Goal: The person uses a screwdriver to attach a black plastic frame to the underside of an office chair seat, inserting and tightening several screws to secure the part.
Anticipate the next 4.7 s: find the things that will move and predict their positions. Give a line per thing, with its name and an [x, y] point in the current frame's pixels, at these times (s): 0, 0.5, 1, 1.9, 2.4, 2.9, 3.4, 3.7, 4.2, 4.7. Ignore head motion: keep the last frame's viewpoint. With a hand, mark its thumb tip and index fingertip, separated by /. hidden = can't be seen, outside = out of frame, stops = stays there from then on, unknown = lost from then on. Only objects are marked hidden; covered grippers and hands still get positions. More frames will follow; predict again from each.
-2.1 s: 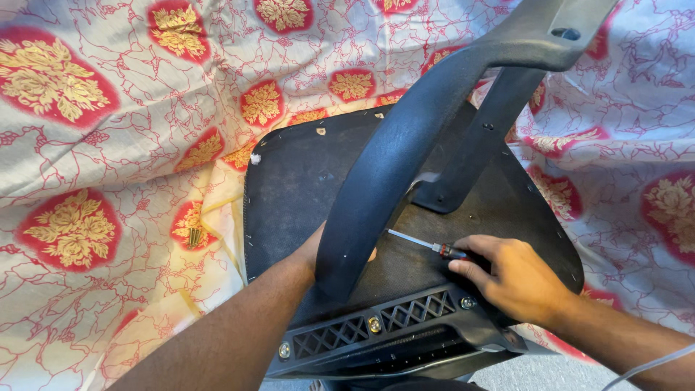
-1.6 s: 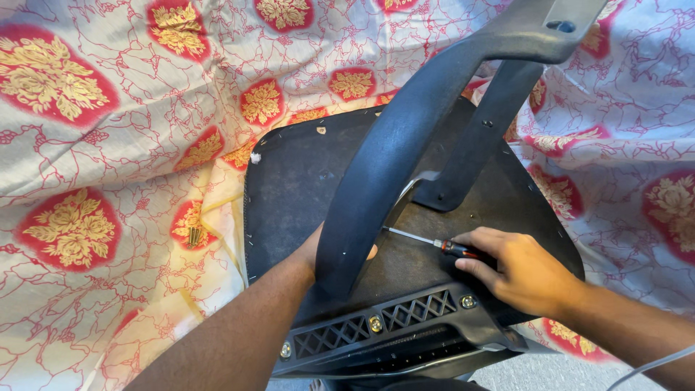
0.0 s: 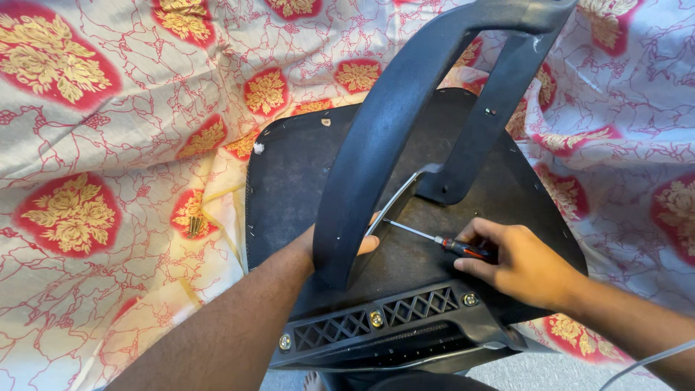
black plastic armrest frame: [388, 112] [384, 114] [385, 116] [371, 113] [372, 113] [373, 111] [378, 113] [382, 117] [383, 110] [381, 102]
red and black screwdriver: [450, 244] [446, 248] [444, 248] [446, 250] [446, 248] [445, 248] [447, 246] [451, 236] [452, 238] [466, 241]
right hand: [458, 265]/[461, 253] [453, 273]/[456, 262] [450, 259]/[452, 259] [453, 245]/[449, 264] [455, 257]/[452, 262] [456, 244]/[448, 264] [454, 240]/[451, 263] [456, 253]/[455, 231] [459, 256]/[462, 242] [468, 246]/[479, 272]

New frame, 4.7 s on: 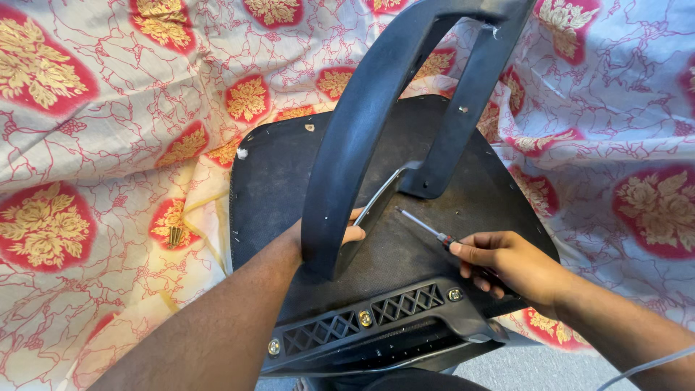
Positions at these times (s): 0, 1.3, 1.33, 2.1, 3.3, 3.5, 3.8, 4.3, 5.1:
black plastic armrest frame: [364, 109] [429, 145] [426, 143] [282, 178] [245, 190] stops
red and black screwdriver: [450, 241] [421, 213] [420, 213] [418, 196] [377, 218] stops
left hand: [362, 237]/[367, 210] [346, 198]/[357, 216] [340, 198]/[355, 213] [312, 215]/[315, 225] [174, 255]/[173, 244] [178, 253]/[172, 250] [177, 247]/[171, 247] [168, 248]/[167, 243] [191, 223]/[183, 226]
right hand: [452, 246]/[463, 271] [414, 194]/[407, 207] [414, 191]/[406, 204] [417, 196]/[410, 211] [375, 243]/[380, 217] stops

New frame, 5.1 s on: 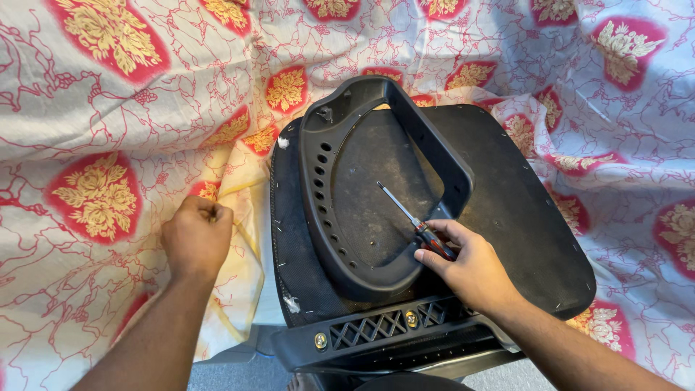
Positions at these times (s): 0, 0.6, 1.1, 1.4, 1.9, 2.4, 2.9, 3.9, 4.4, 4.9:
red and black screwdriver: [422, 229] [423, 227] [421, 243] [422, 241] [425, 243] [432, 250] [438, 254] [451, 267] [446, 259] [472, 227]
small dark screw: [213, 215] [280, 210] [348, 205] [351, 208] [351, 213] [360, 220] [369, 219] hidden hidden hidden
left hand: [221, 206]/[211, 208] [314, 186]/[314, 182] [340, 203]/[346, 196] [343, 208]/[351, 202] [346, 211]/[353, 207] [353, 221]/[360, 216] [362, 218]/[371, 215] [350, 226]/[359, 215] [355, 238]/[362, 226] [361, 232]/[372, 227]
right hand: [417, 254]/[425, 228] [426, 254]/[424, 227] [435, 270]/[423, 241] [440, 271]/[425, 236] [444, 270]/[432, 232] [450, 264]/[437, 252] [457, 269]/[445, 261] [473, 284]/[469, 276] [459, 271]/[450, 256] [490, 239]/[484, 234]

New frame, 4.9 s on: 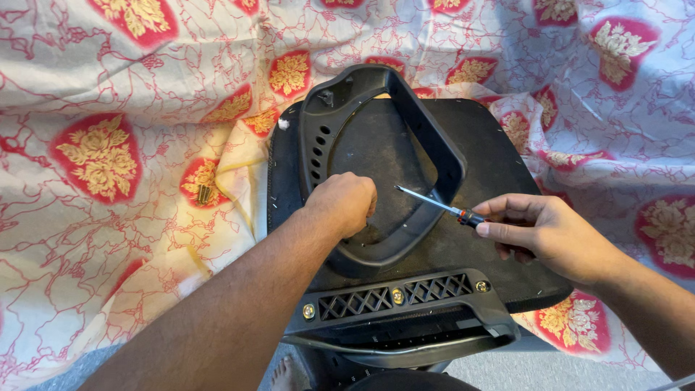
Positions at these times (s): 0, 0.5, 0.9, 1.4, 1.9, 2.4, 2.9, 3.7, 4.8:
red and black screwdriver: [463, 215] [470, 219] [464, 222] [462, 225] [463, 230] [460, 231] [454, 235] [455, 237] [425, 201]
left hand: [355, 219]/[366, 214] [353, 224]/[360, 215] [355, 224]/[364, 224] [349, 228]/[365, 226] [355, 229]/[364, 231] [367, 234]/[376, 230] [363, 252]/[369, 245] [359, 247]/[365, 245] [349, 243]/[357, 240]
right hand: [480, 226]/[473, 223] [485, 232]/[478, 226] [481, 237]/[471, 230] [479, 240]/[469, 232] [477, 243]/[469, 237] [474, 246]/[467, 240] [468, 246]/[460, 244] [479, 254]/[469, 243] [462, 173]/[457, 160]

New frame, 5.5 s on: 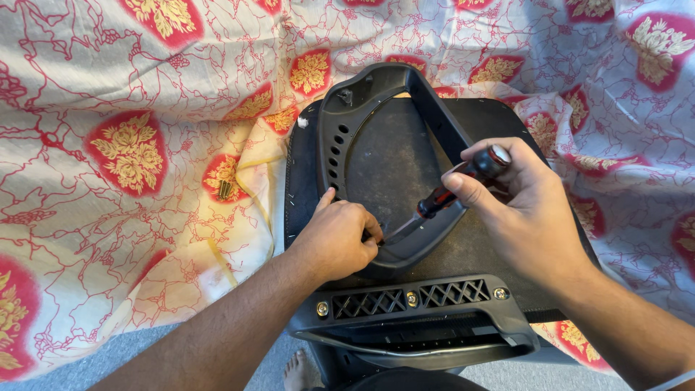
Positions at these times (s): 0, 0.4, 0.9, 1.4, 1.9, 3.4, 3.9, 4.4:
black plastic armrest frame: [331, 171] [331, 171] [331, 171] [332, 167] [333, 166] [326, 157] stops
red and black screwdriver: [434, 203] [423, 191] [422, 189] [417, 186] [418, 193] [429, 183] [419, 181] [414, 179]
left hand: [367, 243]/[376, 242] [368, 245]/[374, 244] [369, 244]/[375, 243] [383, 282]/[373, 238] [380, 286]/[372, 242] [409, 269]/[389, 228] stops
right hand: [453, 180]/[465, 160] [441, 161]/[444, 107] [434, 157]/[444, 107] [442, 166]/[442, 111] [424, 164]/[435, 119] [439, 150]/[447, 116] [424, 160]/[430, 114] [430, 163]/[424, 112]

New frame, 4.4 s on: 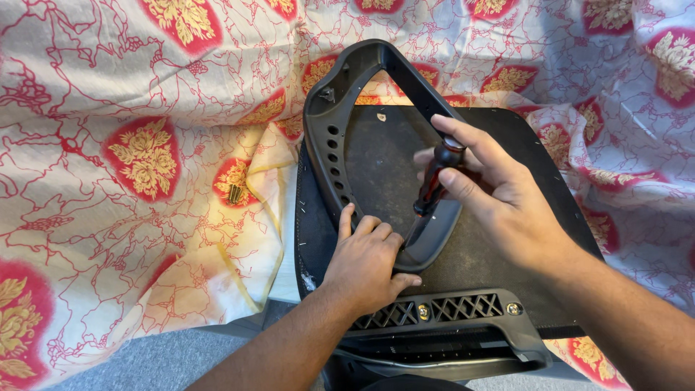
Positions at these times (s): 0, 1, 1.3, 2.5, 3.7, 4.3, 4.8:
right hand: [446, 181]/[439, 129] [438, 170]/[449, 125] [444, 171]/[451, 129] [442, 180]/[444, 134] [438, 176]/[439, 131] [434, 164]/[428, 131] [439, 170]/[430, 133]

